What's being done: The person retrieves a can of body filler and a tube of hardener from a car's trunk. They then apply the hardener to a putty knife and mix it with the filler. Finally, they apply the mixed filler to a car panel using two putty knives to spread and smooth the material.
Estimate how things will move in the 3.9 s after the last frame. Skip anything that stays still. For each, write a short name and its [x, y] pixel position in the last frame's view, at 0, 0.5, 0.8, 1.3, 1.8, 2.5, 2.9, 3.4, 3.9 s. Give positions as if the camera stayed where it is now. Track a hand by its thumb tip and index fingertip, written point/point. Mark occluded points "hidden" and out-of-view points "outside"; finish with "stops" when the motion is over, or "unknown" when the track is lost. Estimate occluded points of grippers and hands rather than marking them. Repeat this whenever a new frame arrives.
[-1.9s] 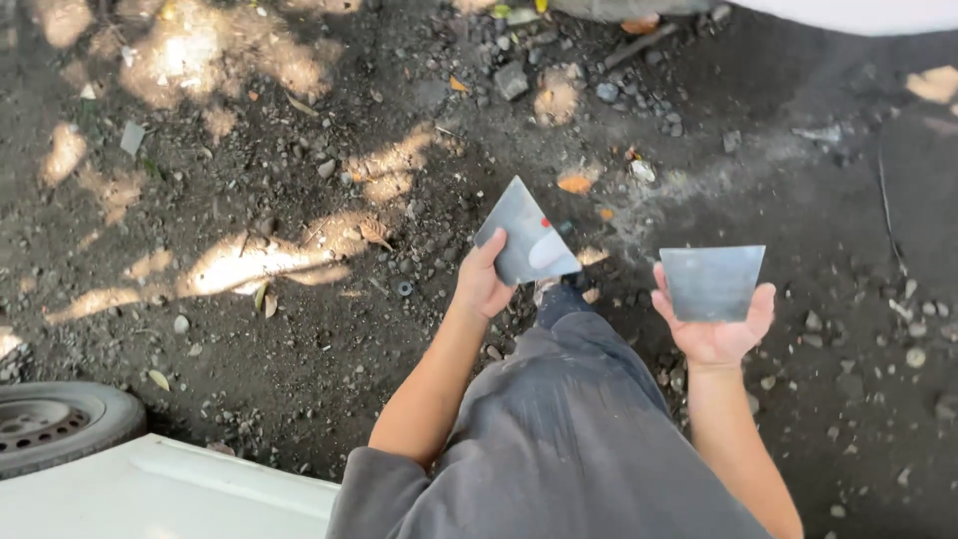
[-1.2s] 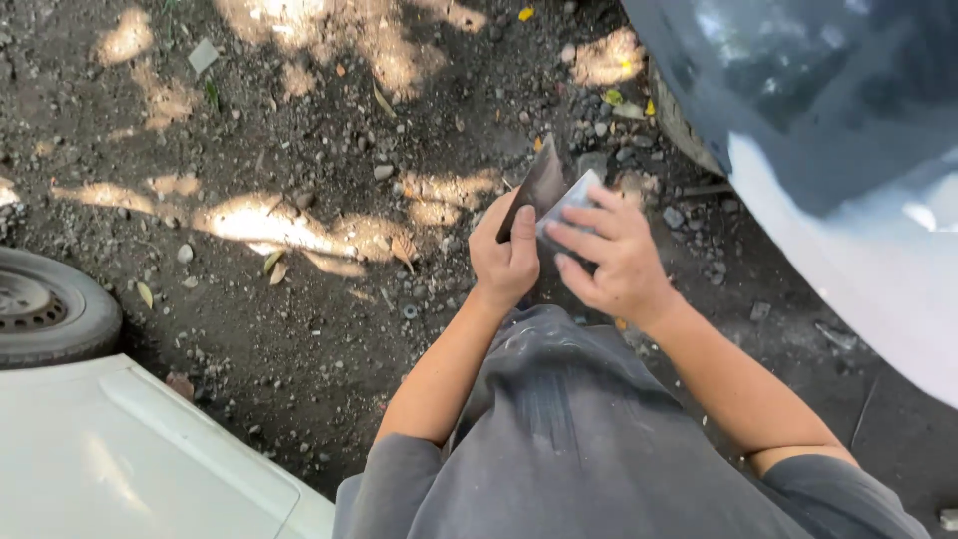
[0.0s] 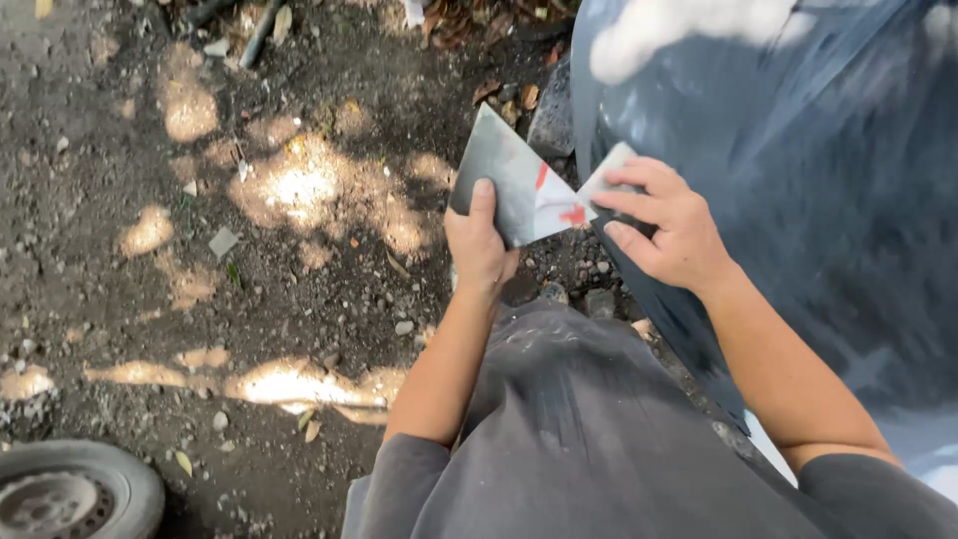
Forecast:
large metal putty knife with filler: [509, 183] [473, 94] [490, 107] [495, 112] [458, 94] [480, 103] [470, 103] [469, 89] [470, 80]
smaller metal putty knife: [615, 189] [535, 143] [521, 161] [508, 165] [543, 150] [520, 141] [524, 141] [509, 151] [521, 147]
left hand: [490, 180]/[498, 163] [458, 99]/[470, 101] [468, 97]/[482, 97] [470, 122]/[482, 105] [440, 85]/[454, 81] [450, 101]/[457, 97] [448, 91]/[461, 88] [447, 96]/[461, 87] [455, 82]/[465, 85]
right hand: [613, 225]/[603, 194] [508, 192]/[507, 151] [502, 193]/[508, 148] [473, 206]/[476, 173] [511, 185]/[517, 146] [481, 186]/[485, 151] [500, 190]/[503, 150] [480, 192]/[484, 156] [482, 184]/[485, 146]

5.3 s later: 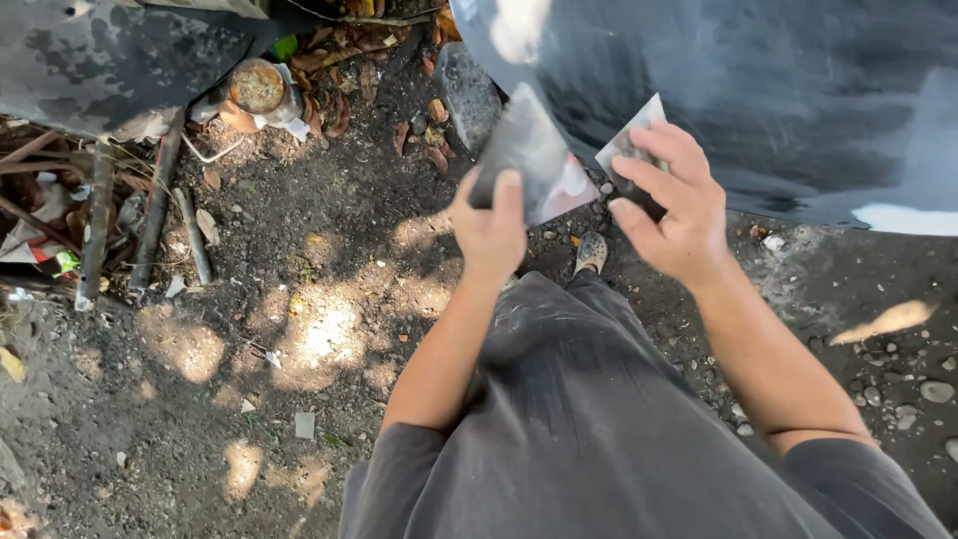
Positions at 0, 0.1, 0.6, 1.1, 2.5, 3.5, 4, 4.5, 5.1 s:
large metal putty knife with filler: [530, 159] [557, 164] [512, 164] [527, 166] [515, 154] [702, 188] [740, 233] [801, 271] [732, 221]
smaller metal putty knife: [638, 153] [608, 170] [628, 175] [607, 186] [635, 154] [824, 243] [827, 287] [785, 321] [748, 297]
left hand: [512, 176]/[515, 163] [535, 186]/[531, 163] [491, 164]/[496, 152] [507, 166]/[511, 152] [496, 154]/[503, 145] [686, 176]/[691, 173] [725, 220]/[733, 210] [767, 272]/[777, 252] [716, 229]/[717, 220]
right hand: [610, 207]/[611, 173] [585, 226]/[582, 194] [611, 218]/[611, 186] [611, 234]/[601, 196] [612, 207]/[610, 170] [771, 281]/[795, 247] [803, 333]/[817, 297] [741, 352]/[761, 326] [709, 324]/[737, 299]

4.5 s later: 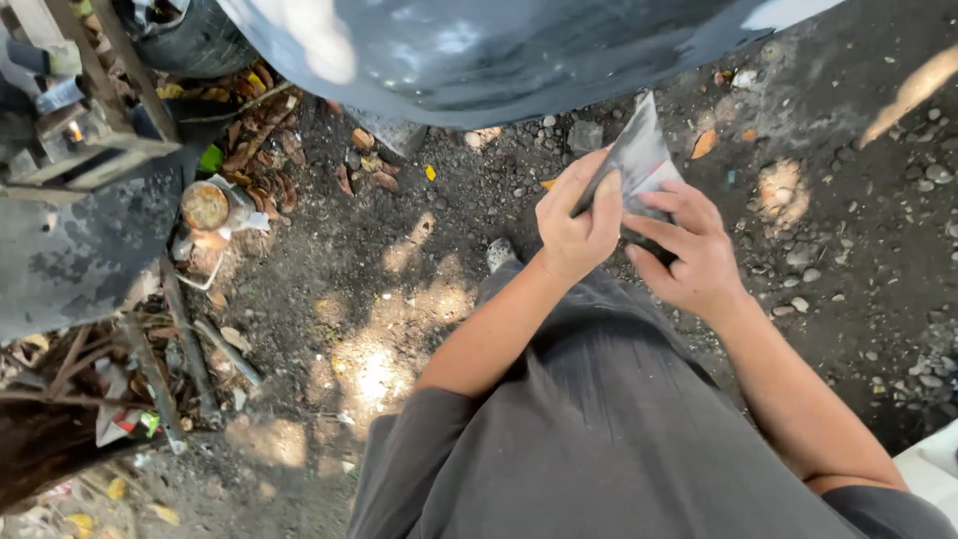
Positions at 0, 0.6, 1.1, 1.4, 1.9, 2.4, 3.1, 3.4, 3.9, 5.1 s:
large metal putty knife with filler: [632, 156] [552, 141] [545, 163] [531, 147] [516, 132] [510, 127] [509, 131] [525, 137] [526, 140] [526, 123]
smaller metal putty knife: [656, 204] [599, 203] [624, 185] [565, 212] [592, 175] [573, 186] [606, 171] [584, 194] [566, 196] [594, 169]
left hand: [605, 172]/[602, 149] [539, 158]/[543, 147] [517, 166]/[527, 154] [512, 167]/[510, 143] [494, 142]/[503, 133] [499, 142]/[506, 140] [486, 145]/[497, 133] [497, 136]/[502, 118] [506, 156]/[509, 131] [505, 142]/[512, 128]
right hand: [636, 251]/[634, 221] [584, 244]/[587, 212] [592, 231]/[594, 195] [549, 257]/[542, 230] [568, 223]/[581, 185] [546, 238]/[545, 203] [577, 217]/[587, 177] [569, 232]/[572, 190] [545, 239]/[541, 207] [565, 223]/[574, 183]

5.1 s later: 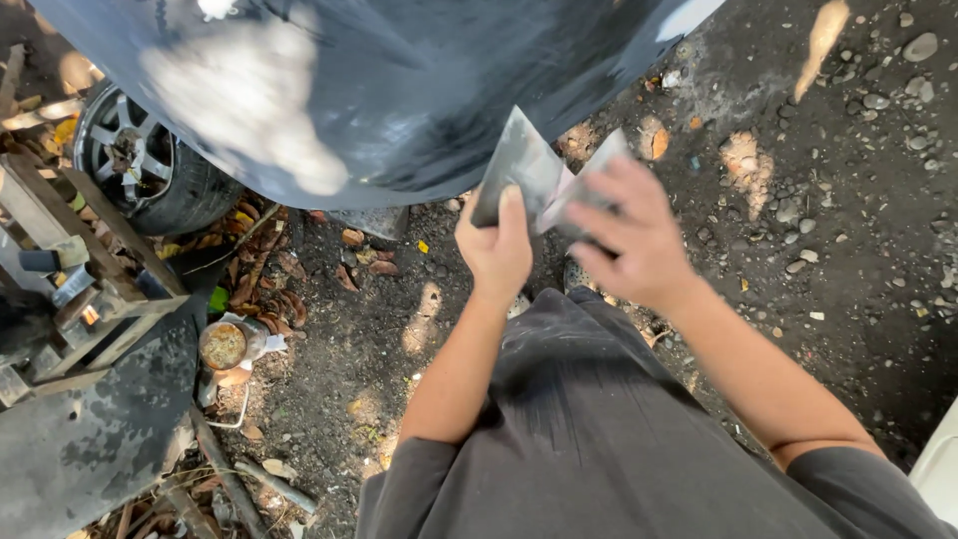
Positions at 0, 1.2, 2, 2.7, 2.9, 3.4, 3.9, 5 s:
large metal putty knife with filler: [519, 171] [524, 181] [570, 182] [541, 174] [560, 184] [580, 172] [675, 128] [673, 54]
smaller metal putty knife: [596, 189] [648, 179] [603, 205] [606, 212] [639, 217] [624, 224] [753, 144] [785, 36]
left hand: [507, 192]/[508, 179] [503, 184]/[511, 172] [550, 208]/[548, 187] [533, 194]/[527, 178] [535, 184]/[533, 169] [570, 192]/[563, 171] [652, 138]/[650, 133] [662, 50]/[661, 41]
right hand: [586, 243]/[583, 206] [621, 233]/[616, 200] [588, 261]/[583, 229] [599, 256]/[595, 228] [630, 246]/[630, 207] [616, 268]/[609, 240] [727, 199]/[743, 163] [781, 101]/[777, 57]

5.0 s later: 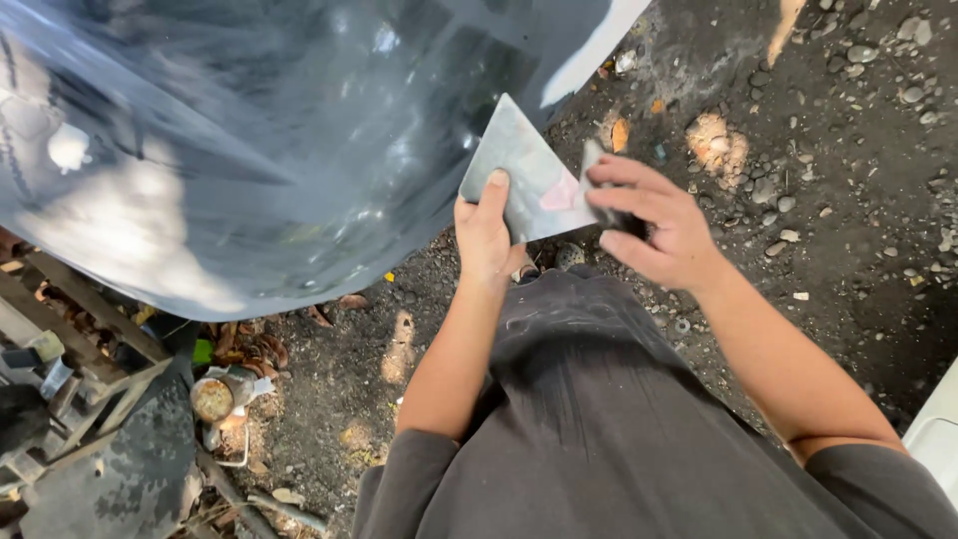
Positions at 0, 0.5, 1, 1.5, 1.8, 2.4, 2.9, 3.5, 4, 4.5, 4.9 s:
large metal putty knife with filler: [521, 174] [510, 141] [443, 102] [417, 133] [471, 206] [670, 266] [676, 212] [657, 171] stops
smaller metal putty knife: [605, 189] [581, 182] [495, 108] [456, 44] [491, 86] [619, 54] [576, 83] [565, 85] [578, 82] stops
left hand: [505, 175]/[508, 157] [486, 161]/[488, 147] [446, 134]/[436, 116] [413, 152]/[400, 142] [487, 222]/[475, 217] [698, 274]/[675, 278] [696, 225]/[685, 221] [670, 180]/[655, 180] stops
right hand: [610, 257]/[595, 216] [577, 241]/[563, 210] [511, 165]/[487, 133] [514, 58]/[470, 56] [537, 94]/[500, 95] [630, 12]/[602, 57] [602, 38]/[600, 63] [590, 44]/[586, 67] [603, 33]/[599, 62] stops

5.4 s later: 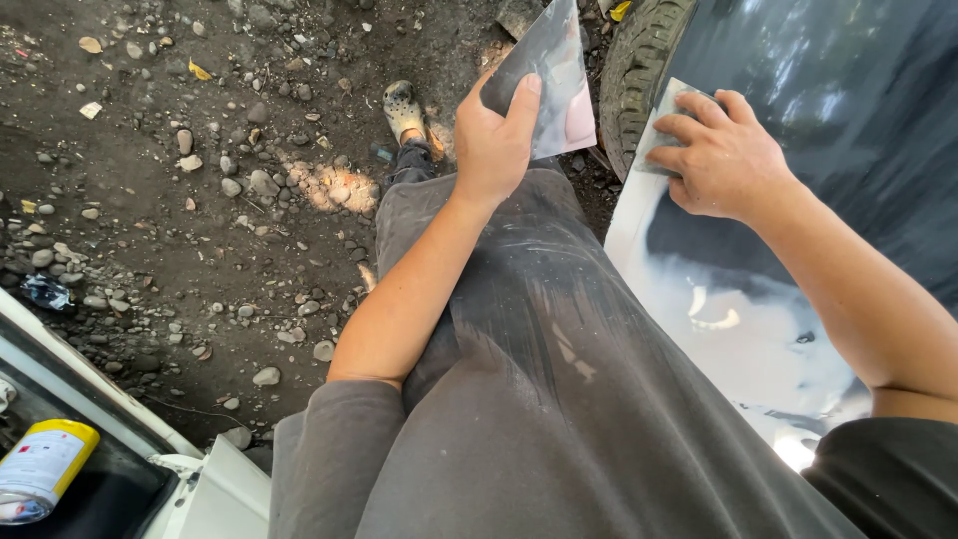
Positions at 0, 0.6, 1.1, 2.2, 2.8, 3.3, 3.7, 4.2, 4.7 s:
large metal putty knife with filler: [546, 81] [534, 81] [530, 81] [539, 81] [541, 81] [536, 80] [539, 81] [608, 96] [559, 57]
smaller metal putty knife: [674, 126] [682, 96] [689, 95] [671, 115] [703, 125] [664, 140] [669, 141] [688, 133] [668, 116]
left hand: [534, 79]/[534, 70] [523, 79]/[525, 69] [519, 79]/[522, 74] [526, 75]/[528, 64] [529, 75]/[531, 67] [524, 76]/[528, 68] [525, 77]/[528, 70] [571, 78]/[581, 63] [538, 59]/[545, 48]
right hand: [677, 181]/[656, 157] [686, 152]/[665, 115] [695, 152]/[673, 117] [675, 172]/[654, 138] [702, 184]/[683, 149] [671, 193]/[647, 163] [677, 196]/[655, 165] [706, 176]/[702, 112] [638, 171]/[653, 122]

